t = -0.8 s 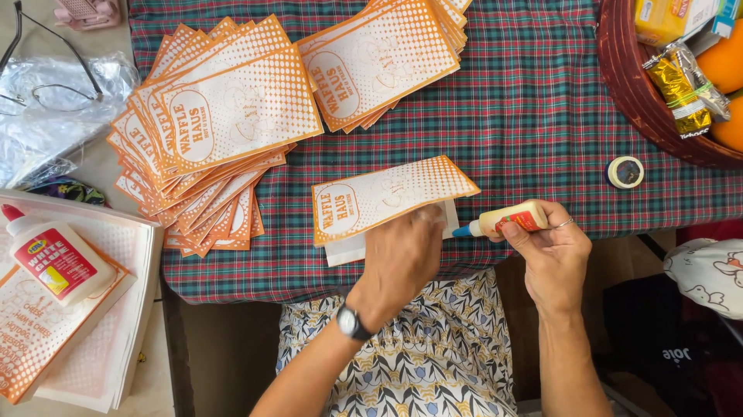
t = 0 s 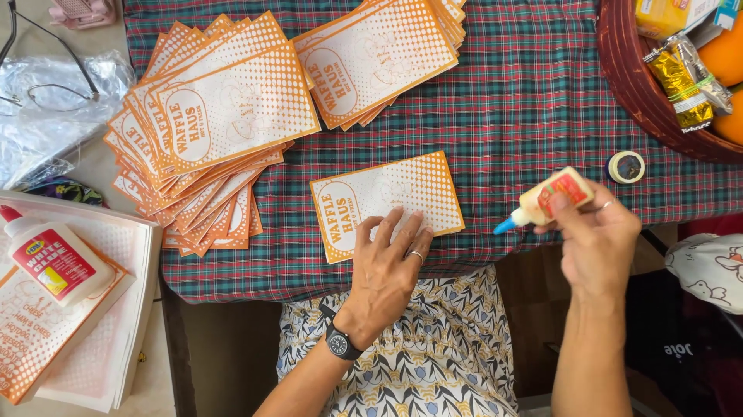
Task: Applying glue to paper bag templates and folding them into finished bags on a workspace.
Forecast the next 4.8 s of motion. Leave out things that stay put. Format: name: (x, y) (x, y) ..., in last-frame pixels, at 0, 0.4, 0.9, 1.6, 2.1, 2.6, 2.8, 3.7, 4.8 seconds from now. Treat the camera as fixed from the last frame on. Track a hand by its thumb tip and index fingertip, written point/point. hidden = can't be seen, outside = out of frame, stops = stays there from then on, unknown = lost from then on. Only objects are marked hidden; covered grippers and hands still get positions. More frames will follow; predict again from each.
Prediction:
orange and white Waffle Haus paper bag: (387, 206) (387, 203) (382, 203) (384, 203) (388, 204) (389, 205) (389, 205) (380, 230) (373, 226)
left hand: (409, 244)/(426, 230) (418, 241)/(428, 235) (416, 241)/(425, 234) (408, 244)/(420, 234) (350, 258)/(363, 249) (351, 255)/(359, 244) (351, 255)/(359, 241) (337, 277)/(335, 264) (322, 281)/(326, 271)
right hand: (553, 196)/(559, 183) (478, 217)/(477, 216) (450, 229)/(447, 227) (448, 228)/(444, 228) (451, 234)/(447, 232) (451, 235)/(447, 233) (451, 236)/(447, 232) (433, 263)/(431, 257) (428, 273)/(424, 265)

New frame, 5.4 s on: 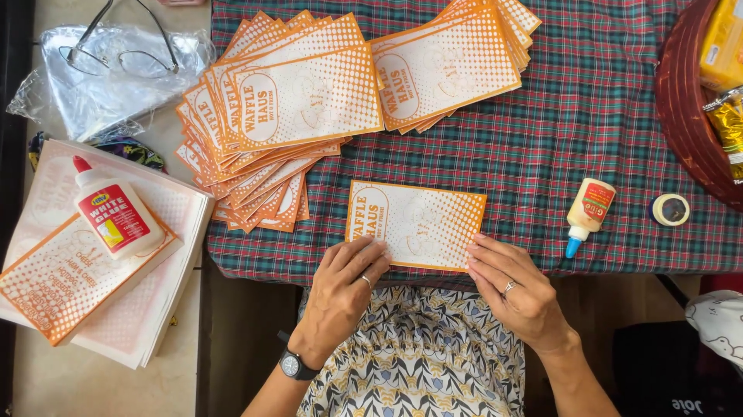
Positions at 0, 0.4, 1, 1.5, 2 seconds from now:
left hand: (374, 267)/(390, 254) (425, 292)/(454, 273) (431, 285)/(469, 260) (443, 256)/(453, 236) (397, 223)/(404, 184)
right hand: (467, 272)/(466, 259) (467, 268)/(466, 259) (490, 258)/(475, 242) (468, 238)/(470, 198) (469, 243)/(473, 201)

